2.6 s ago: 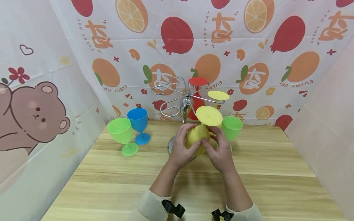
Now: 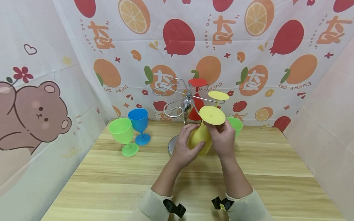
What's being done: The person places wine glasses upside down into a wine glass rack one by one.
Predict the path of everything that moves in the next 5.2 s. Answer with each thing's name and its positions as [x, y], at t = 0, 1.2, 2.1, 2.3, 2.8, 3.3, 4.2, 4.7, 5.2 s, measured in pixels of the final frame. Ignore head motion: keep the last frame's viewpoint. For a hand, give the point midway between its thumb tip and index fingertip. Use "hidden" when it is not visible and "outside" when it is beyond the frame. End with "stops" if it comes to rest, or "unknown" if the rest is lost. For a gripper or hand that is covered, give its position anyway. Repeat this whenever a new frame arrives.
yellow plastic wine glass: [202, 132] [209, 130] [212, 127] [213, 127] [214, 123] [215, 121] [213, 120] [210, 112] [210, 114]
left hand: [193, 135] [187, 131] [170, 116] [169, 109] [174, 101] [166, 98] [163, 110] [172, 112] [172, 115]
right hand: [200, 117] [208, 115] [212, 110] [214, 108] [214, 104] [215, 103] [215, 102] [213, 103] [212, 118]

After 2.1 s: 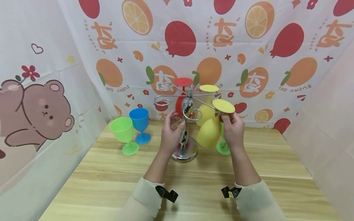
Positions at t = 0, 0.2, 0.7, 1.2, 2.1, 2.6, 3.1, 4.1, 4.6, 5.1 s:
yellow plastic wine glass: [212, 128] [213, 127] [214, 123] [215, 121] [213, 121] [210, 113] [211, 116] stops
left hand: [171, 116] [170, 109] [174, 101] [167, 99] [164, 110] [173, 113] [172, 115] [167, 115] [165, 123] [169, 124]
right hand: [212, 111] [214, 109] [214, 105] [214, 104] [215, 103] [213, 104] [212, 119] [212, 124] [213, 124] [219, 123]

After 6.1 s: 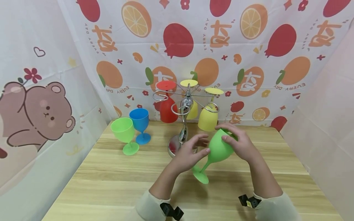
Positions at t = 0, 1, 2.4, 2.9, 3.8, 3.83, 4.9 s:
green plastic wine glass: [217, 151] [216, 149] [201, 137] [198, 138] [204, 133] [204, 133] [208, 136]
left hand: [201, 143] [198, 142] [183, 130] [180, 129] [189, 132] [189, 133] [195, 135]
right hand: [210, 133] [213, 129] [202, 138] [194, 139] [200, 138] [200, 138] [204, 134]

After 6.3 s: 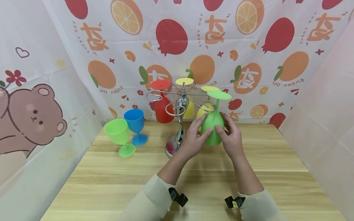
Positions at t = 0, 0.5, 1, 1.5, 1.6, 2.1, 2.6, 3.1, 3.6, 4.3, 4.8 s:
green plastic wine glass: [213, 123] [210, 120] [205, 120] [201, 121] [201, 122] [203, 125] [206, 127] [208, 129] [208, 130] [206, 130] [204, 130]
left hand: [202, 120] [197, 118] [192, 118] [188, 120] [188, 121] [190, 124] [192, 127] [195, 128] [195, 130] [193, 130] [191, 130]
right hand: [209, 119] [205, 117] [199, 117] [195, 118] [195, 119] [197, 123] [199, 125] [202, 127] [202, 128] [200, 129] [199, 129]

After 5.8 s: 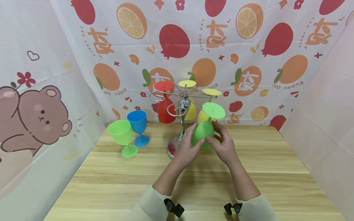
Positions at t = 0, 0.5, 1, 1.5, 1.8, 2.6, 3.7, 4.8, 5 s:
green plastic wine glass: [204, 131] [204, 130] [203, 130] [204, 130] [205, 130] [208, 128] [207, 124] stops
left hand: [193, 130] [191, 131] [192, 131] [192, 132] [191, 132] [170, 118] stops
right hand: [201, 129] [200, 126] [201, 118] [200, 117] [201, 117] [204, 114] [203, 111] stops

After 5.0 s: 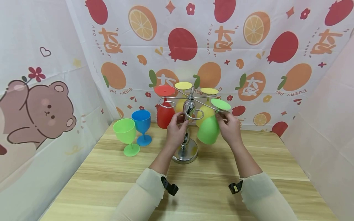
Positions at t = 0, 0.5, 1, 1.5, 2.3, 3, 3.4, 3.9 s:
green plastic wine glass: [126, 135] [126, 135] [126, 135] [126, 135] [130, 136] [130, 138] [131, 140] [144, 148]
left hand: [177, 117] [173, 120] [156, 131] [126, 129] [124, 122] [123, 127] [125, 128] [137, 132]

